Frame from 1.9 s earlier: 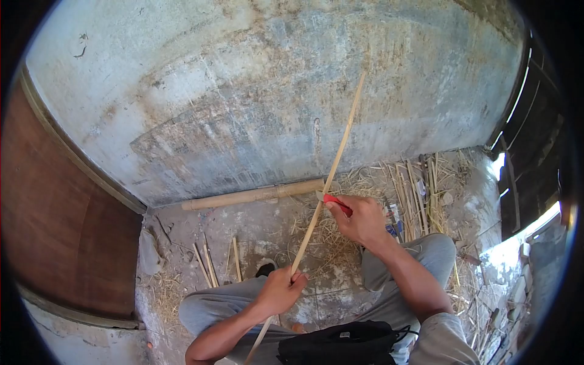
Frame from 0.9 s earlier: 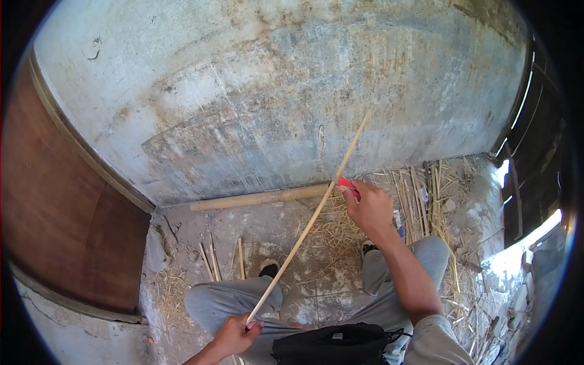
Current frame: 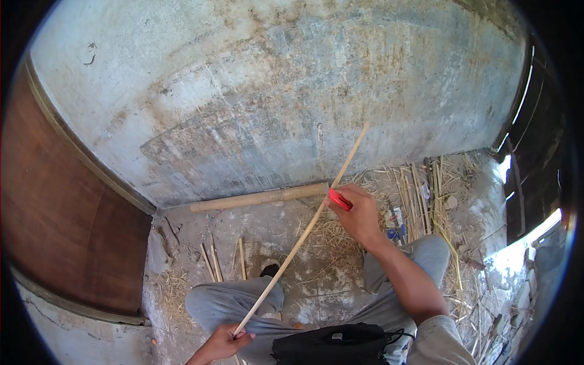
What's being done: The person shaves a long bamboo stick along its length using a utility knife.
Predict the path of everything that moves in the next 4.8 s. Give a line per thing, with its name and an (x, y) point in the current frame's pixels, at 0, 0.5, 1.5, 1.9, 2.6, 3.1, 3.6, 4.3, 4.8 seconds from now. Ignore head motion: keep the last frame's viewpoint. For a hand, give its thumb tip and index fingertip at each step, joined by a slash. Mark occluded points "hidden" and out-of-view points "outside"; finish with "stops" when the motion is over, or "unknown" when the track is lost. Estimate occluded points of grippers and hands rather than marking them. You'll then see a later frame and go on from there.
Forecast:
long thin bamboo strip: (296, 248) (296, 251) (297, 249) (287, 235) (315, 241) stops
red utility knife: (339, 199) (337, 200) (362, 179) (370, 178) (361, 184) (364, 187) stops
left hand: (255, 336)/(236, 342) (255, 338)/(236, 343) (253, 341)/(240, 346) (248, 340)/(237, 346) (254, 347)/(255, 350) (240, 344)/(249, 353) (241, 338)/(256, 349) stops
right hand: (327, 202)/(334, 195) (334, 201)/(335, 200) (354, 186)/(357, 178) (362, 186)/(367, 180) (343, 180)/(339, 184) (342, 181)/(343, 183) (342, 180)/(345, 185) (347, 177)/(349, 188) (355, 172)/(343, 175)

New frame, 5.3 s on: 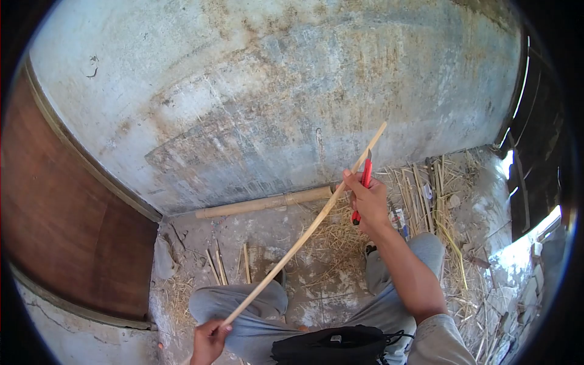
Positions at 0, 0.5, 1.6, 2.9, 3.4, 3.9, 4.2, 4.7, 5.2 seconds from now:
long thin bamboo strip: (301, 242) (278, 237) (235, 226) (321, 180) (294, 241) (299, 246) stops
red utility knife: (364, 184) (374, 182) (310, 218) (349, 199) (335, 218) (301, 252) (301, 251) (302, 248) (301, 265)
left hand: (230, 326)/(228, 331) (211, 294)/(201, 285) (187, 245)/(173, 243) (232, 261)/(237, 248) (278, 281)/(282, 280) (287, 283)/(291, 286) (288, 283)/(291, 285) (284, 283)/(293, 287) (279, 280)/(291, 285)
right hand: (346, 173)/(346, 183) (369, 162)/(361, 160) (300, 224)/(300, 211) (348, 174)/(334, 186) (327, 198)/(323, 204) (293, 260)/(306, 260) (290, 259)/(300, 266) (293, 255)/(299, 262) (302, 269)/(306, 264)

